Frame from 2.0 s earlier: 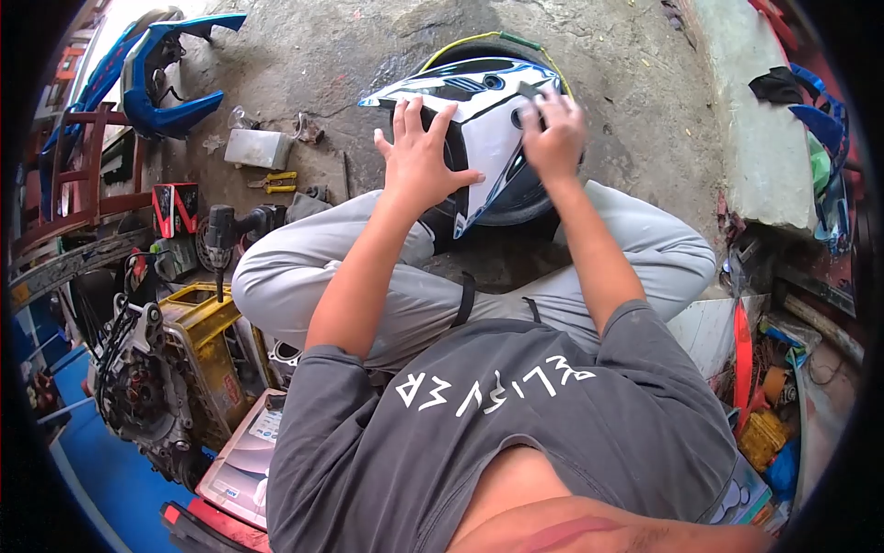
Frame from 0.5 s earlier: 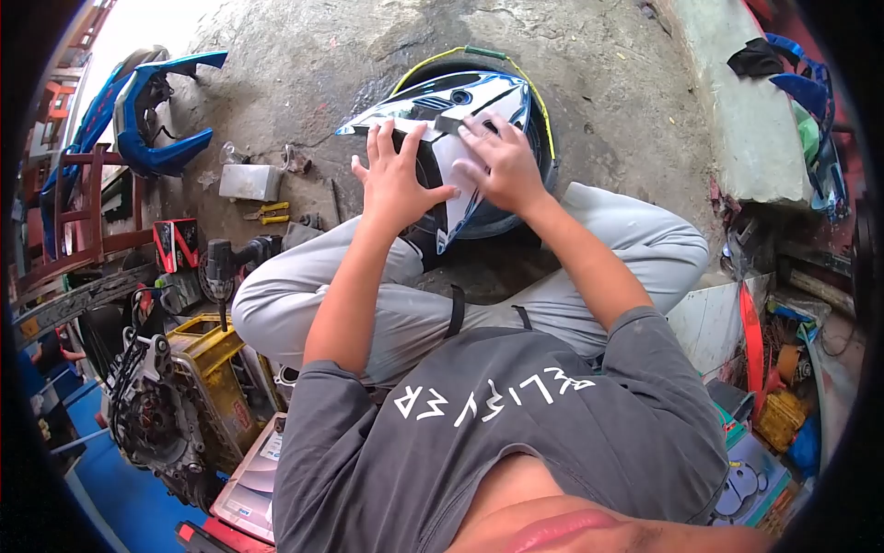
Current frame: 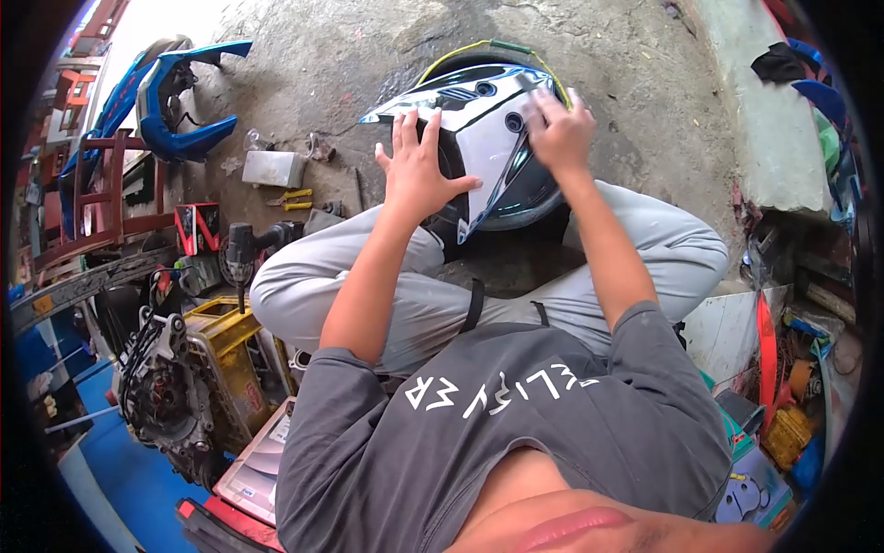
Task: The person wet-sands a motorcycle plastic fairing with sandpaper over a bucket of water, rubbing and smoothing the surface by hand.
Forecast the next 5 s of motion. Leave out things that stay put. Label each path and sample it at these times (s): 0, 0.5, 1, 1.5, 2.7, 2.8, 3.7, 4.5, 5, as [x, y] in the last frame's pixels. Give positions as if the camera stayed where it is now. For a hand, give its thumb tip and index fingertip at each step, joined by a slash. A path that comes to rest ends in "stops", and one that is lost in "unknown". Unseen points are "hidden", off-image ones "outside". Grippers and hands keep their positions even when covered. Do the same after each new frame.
small dark sandpaper piece: [529, 87] [463, 125] [534, 95] hidden [490, 101] [528, 85] [478, 112] [498, 97] [510, 89]
right hand: [518, 107]/[534, 93] [468, 162]/[474, 132] [515, 109]/[526, 89] [484, 140]/[499, 112] [495, 141]/[506, 112] [521, 115]/[535, 96] [479, 152]/[486, 119] [498, 136]/[506, 108] [500, 128]/[510, 103]

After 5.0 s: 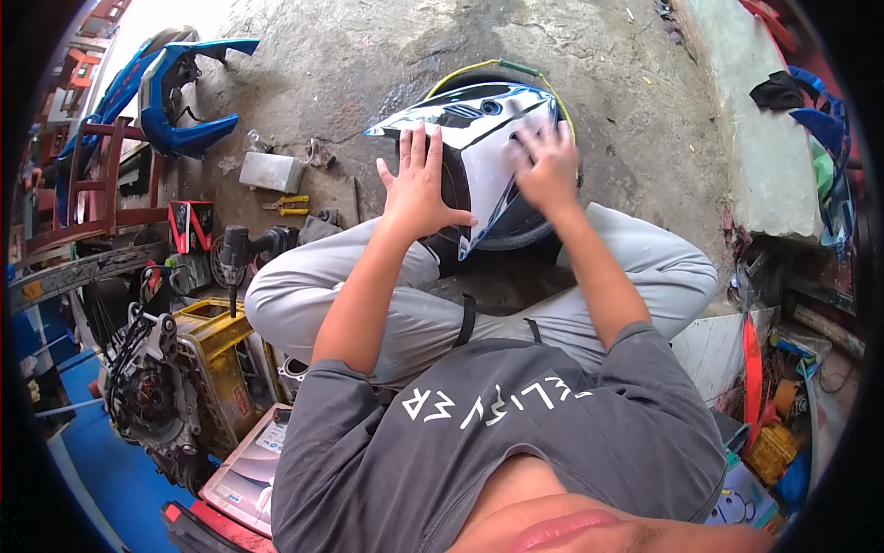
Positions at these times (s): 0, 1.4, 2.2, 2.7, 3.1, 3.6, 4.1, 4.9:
small dark sandpaper piece: [517, 111] [546, 103] [533, 114] [493, 139] hidden hidden hidden hidden
right hand: [505, 149]/[515, 125] [523, 133]/[551, 111] [513, 147]/[530, 121] [488, 163]/[489, 138] [483, 187]/[494, 141] [511, 140]/[533, 108] [480, 187]/[489, 136] [487, 171]/[490, 131]

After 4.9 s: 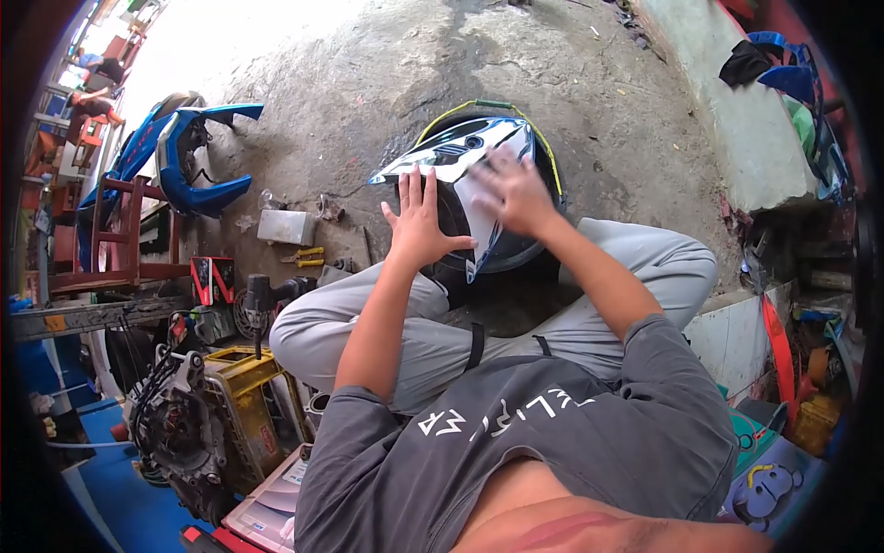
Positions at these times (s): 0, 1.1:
right hand: [476, 201]/[474, 165] [474, 180]/[467, 162]

